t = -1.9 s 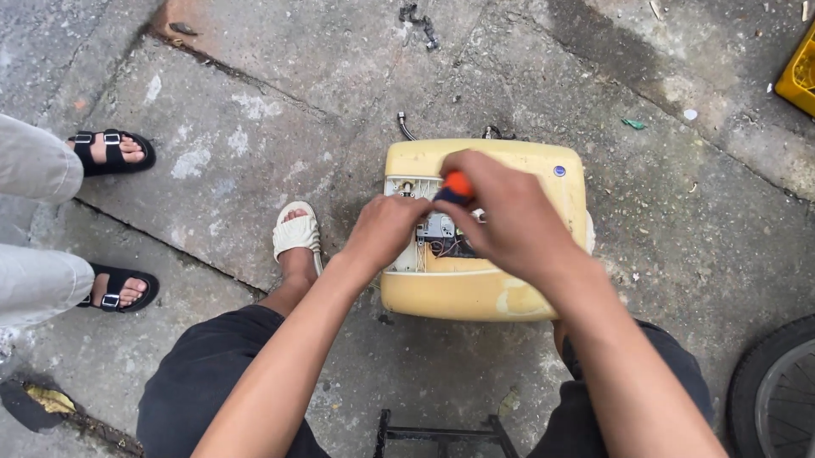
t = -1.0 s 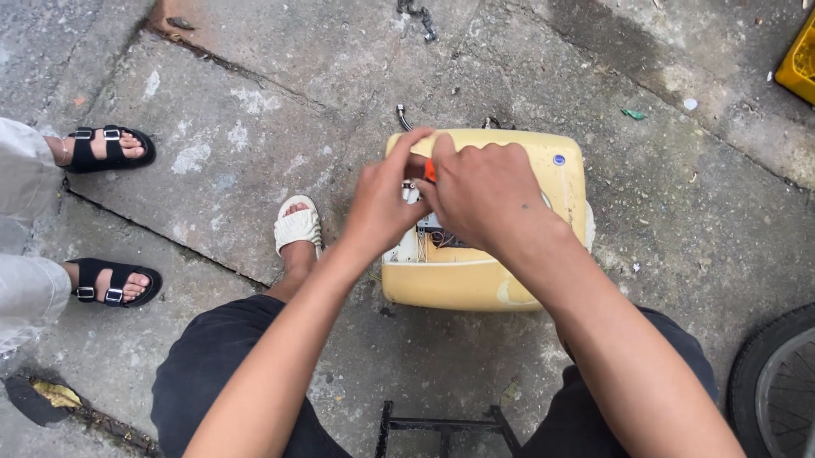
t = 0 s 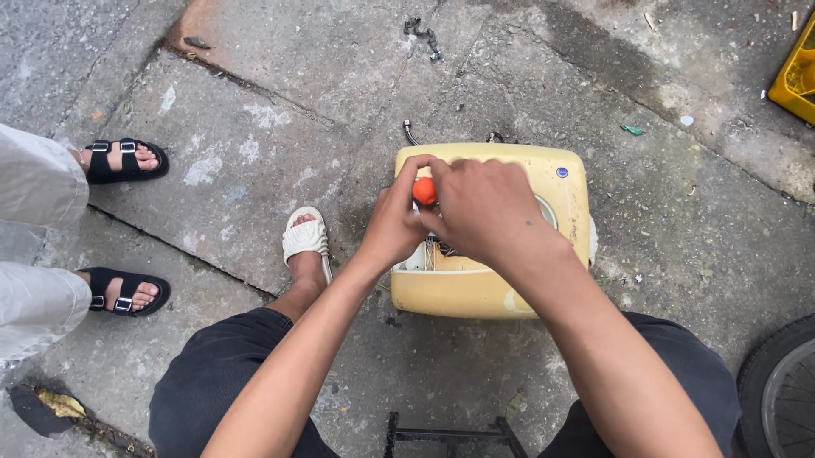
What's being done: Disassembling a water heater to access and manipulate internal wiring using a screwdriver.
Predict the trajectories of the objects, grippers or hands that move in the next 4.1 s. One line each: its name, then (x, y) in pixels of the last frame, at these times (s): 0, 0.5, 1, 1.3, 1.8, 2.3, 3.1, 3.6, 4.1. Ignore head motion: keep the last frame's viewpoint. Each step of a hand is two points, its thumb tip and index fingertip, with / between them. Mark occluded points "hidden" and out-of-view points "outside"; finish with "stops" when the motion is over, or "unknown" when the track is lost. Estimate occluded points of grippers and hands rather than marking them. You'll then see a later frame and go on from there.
orange and blue screwdriver: (425, 193) (438, 195) (436, 194) (433, 202) (429, 194) (430, 192) outside outside (653, 414)
left hand: (439, 216)/(439, 166) (441, 217)/(438, 169) (448, 222)/(443, 158) (442, 219)/(444, 166) (432, 212)/(439, 187) (432, 215)/(437, 176) (443, 270)/(441, 219) (472, 312)/(466, 253) (439, 297)/(435, 242)
right hand: (419, 214)/(444, 180) (427, 208)/(460, 189) (440, 221)/(449, 181) (452, 213)/(452, 194) (437, 203)/(454, 188) (428, 208)/(448, 189) outside (659, 453)/(659, 450) (642, 408)/(647, 410)

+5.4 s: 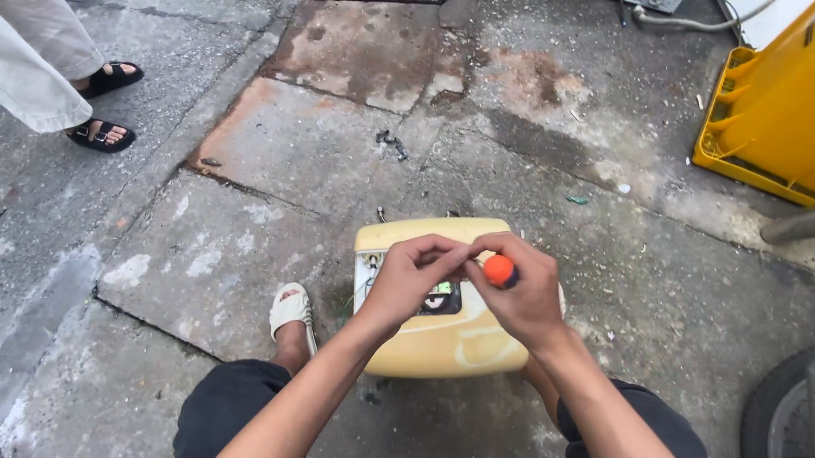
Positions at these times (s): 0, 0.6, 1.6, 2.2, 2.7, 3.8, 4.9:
orange and blue screwdriver: (498, 270) (473, 215) (464, 203) (418, 246) (367, 264) (372, 275) (378, 272)
green wire: (348, 306) (348, 306) (348, 306) hidden hidden (361, 291) (367, 290)
small metal screw: hidden (345, 197) (361, 207) hidden hidden hidden hidden
left hand: (466, 254)/(472, 250) (336, 198)/(343, 195) (355, 208)/(365, 203) (370, 272)/(373, 268) (379, 294)/(377, 293) (363, 303)/(352, 299) (374, 296)/(354, 296)
right hand: (466, 262)/(470, 254) (481, 165)/(477, 182) (487, 178)/(485, 190) (408, 242)/(445, 216) (359, 277)/(362, 258) (373, 284)/(376, 268) (380, 283)/(376, 264)

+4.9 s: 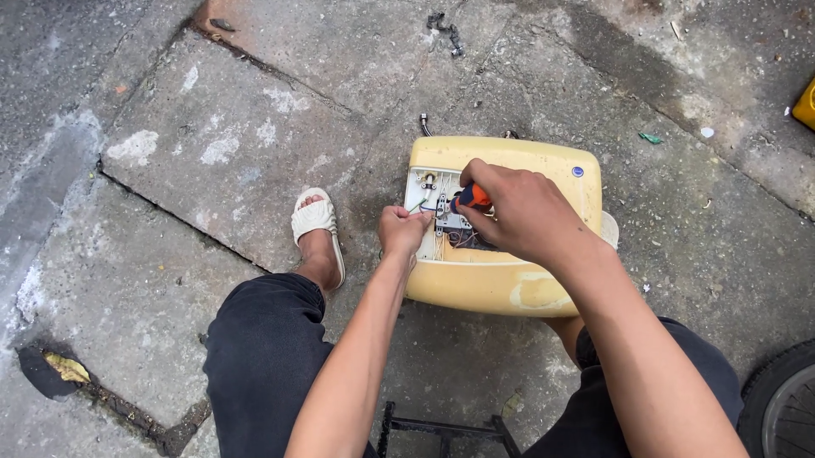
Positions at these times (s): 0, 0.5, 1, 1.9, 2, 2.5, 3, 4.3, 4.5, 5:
orange and blue screwdriver: (470, 197) (469, 194) (468, 192) (450, 203) (457, 194) (454, 184) (449, 196) (449, 194) (443, 198) (449, 202)
right hand: (471, 212)/(468, 187) (471, 207)/(468, 184) (468, 205)/(467, 181) (461, 212)/(453, 189) (442, 205)/(473, 185) (453, 206)/(456, 188) (457, 211)/(460, 187) (436, 210)/(475, 188) (436, 213)/(467, 193) (440, 196)/(444, 168)

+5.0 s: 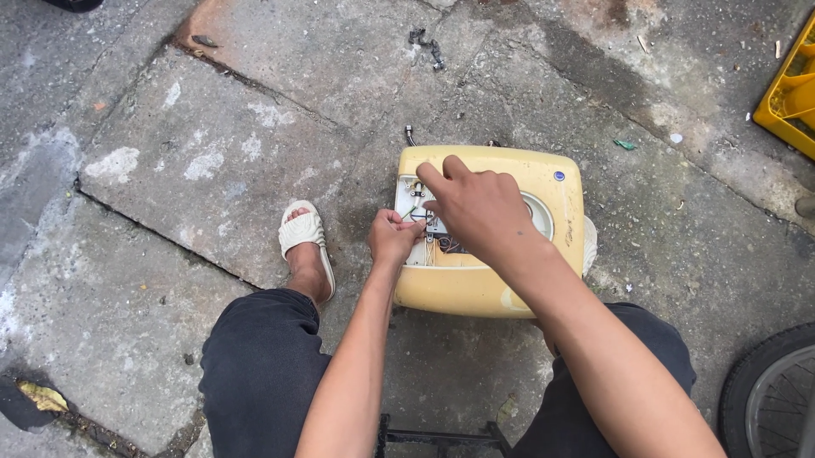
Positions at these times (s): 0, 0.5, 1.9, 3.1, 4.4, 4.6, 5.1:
right hand: (431, 204)/(434, 177) (448, 222)/(457, 193) (444, 223)/(454, 197) (449, 225)/(453, 209) (446, 214)/(450, 213) (444, 215)/(445, 208) (437, 205)/(439, 192)

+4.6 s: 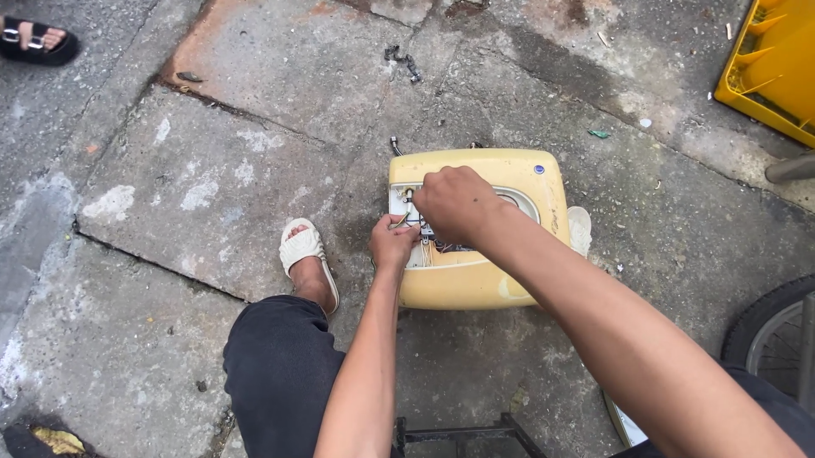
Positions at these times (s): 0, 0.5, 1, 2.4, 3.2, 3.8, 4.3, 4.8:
orange and blue screwdriver: hidden hidden (621, 263) (554, 241) (559, 235) (568, 241) (569, 245) (511, 213)
green wire: (402, 220) (402, 221) (398, 230) (447, 260) (435, 247) (447, 245) (450, 245) (444, 241)
left hand: (418, 230)/(409, 221) (416, 227)/(409, 219) (393, 245)/(392, 246) (492, 269)/(492, 272) (496, 251)/(497, 256) (504, 243)/(501, 252) stops
right hand: (436, 213)/(435, 207) (428, 205)/(428, 193) (627, 270)/(624, 262) (511, 252)/(531, 248) (523, 252)/(540, 248) (534, 260)/(548, 257) (541, 260)/(548, 258) (501, 233)/(500, 225)

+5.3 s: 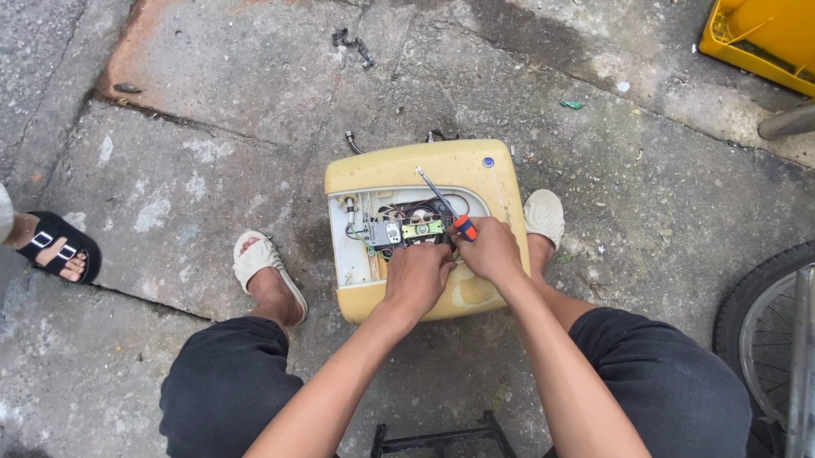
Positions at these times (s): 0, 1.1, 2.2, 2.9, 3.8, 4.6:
orange and blue screwdriver: (457, 219) (459, 219) (668, 455) (631, 407) (776, 290) (512, 205)
green wire: (379, 257) (375, 252) (448, 243) (441, 241) (453, 244) (376, 268)
left hand: (447, 263)/(448, 265) (452, 261)/(440, 226) (452, 269)/(440, 229) (446, 265)/(432, 229) (455, 272)/(444, 232) (435, 265)/(444, 241)
right hand: (455, 236)/(453, 237) (455, 238)/(455, 240) (651, 438)/(645, 443) (611, 407)/(614, 410) (698, 260)/(709, 243) (496, 234)/(495, 225)

